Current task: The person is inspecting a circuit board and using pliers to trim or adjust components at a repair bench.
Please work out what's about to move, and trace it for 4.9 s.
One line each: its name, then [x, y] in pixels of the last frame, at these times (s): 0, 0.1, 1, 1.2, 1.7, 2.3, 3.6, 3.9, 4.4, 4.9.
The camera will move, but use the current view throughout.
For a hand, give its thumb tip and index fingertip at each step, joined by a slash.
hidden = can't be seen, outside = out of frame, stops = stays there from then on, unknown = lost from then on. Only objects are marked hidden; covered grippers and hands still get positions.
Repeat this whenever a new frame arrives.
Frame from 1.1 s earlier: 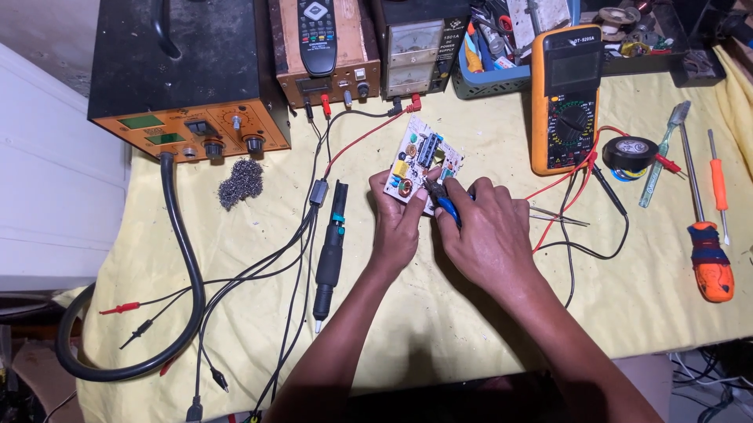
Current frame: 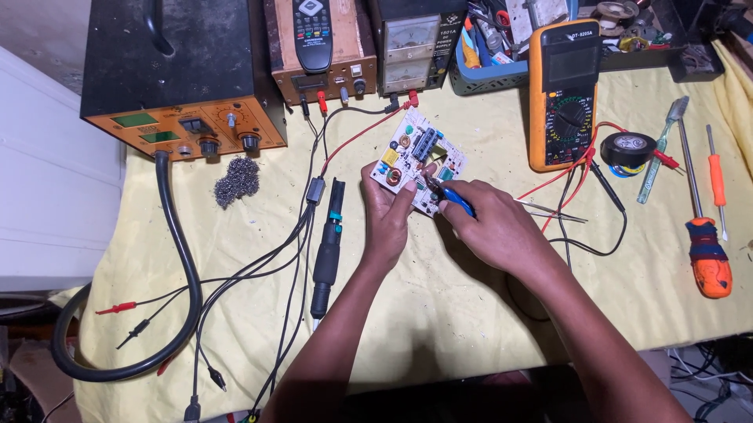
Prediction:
white circuit board: [419, 162] [421, 164] [430, 184] [431, 181] [432, 181] [428, 177] [430, 182] [431, 175] stops
blue-handled cutting pliers: [452, 197] [454, 194] [462, 183] [459, 185] [456, 182] [504, 162] [552, 215] stops
left hand: [407, 184]/[391, 167] [409, 181]/[397, 164] [416, 181]/[404, 156] [421, 179]/[407, 154] [423, 183]/[407, 156] [414, 177]/[406, 156] [416, 175]/[408, 158] [409, 171]/[404, 152] [411, 175]/[405, 152] [416, 178]/[403, 155]
right hand: [449, 204]/[440, 188] [453, 207]/[447, 180] [464, 194]/[464, 156] [459, 197]/[463, 157] [454, 193]/[464, 158] [491, 174]/[497, 144] [539, 221]/[554, 195] stops

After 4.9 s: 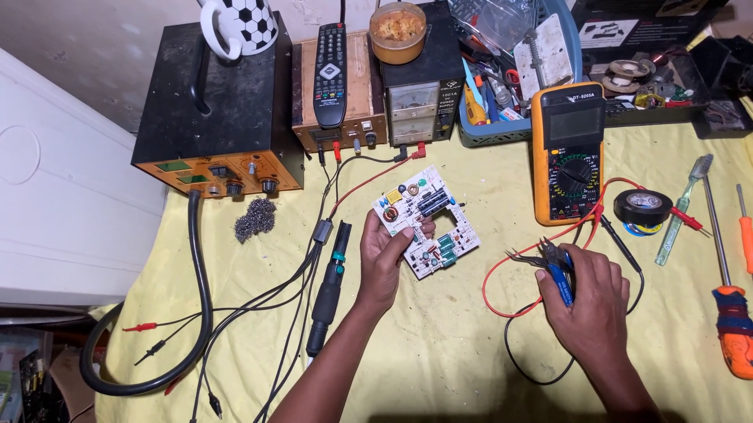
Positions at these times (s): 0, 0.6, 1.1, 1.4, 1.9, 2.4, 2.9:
white circuit board: [426, 222] [421, 215] [419, 211] [403, 198] [408, 225] [413, 234] [414, 230]
left hand: [412, 229]/[403, 205] [431, 245]/[380, 187] [406, 224]/[392, 198] [371, 208]/[373, 182] [385, 227]/[390, 208] [387, 250]/[395, 213] [386, 244]/[397, 212]

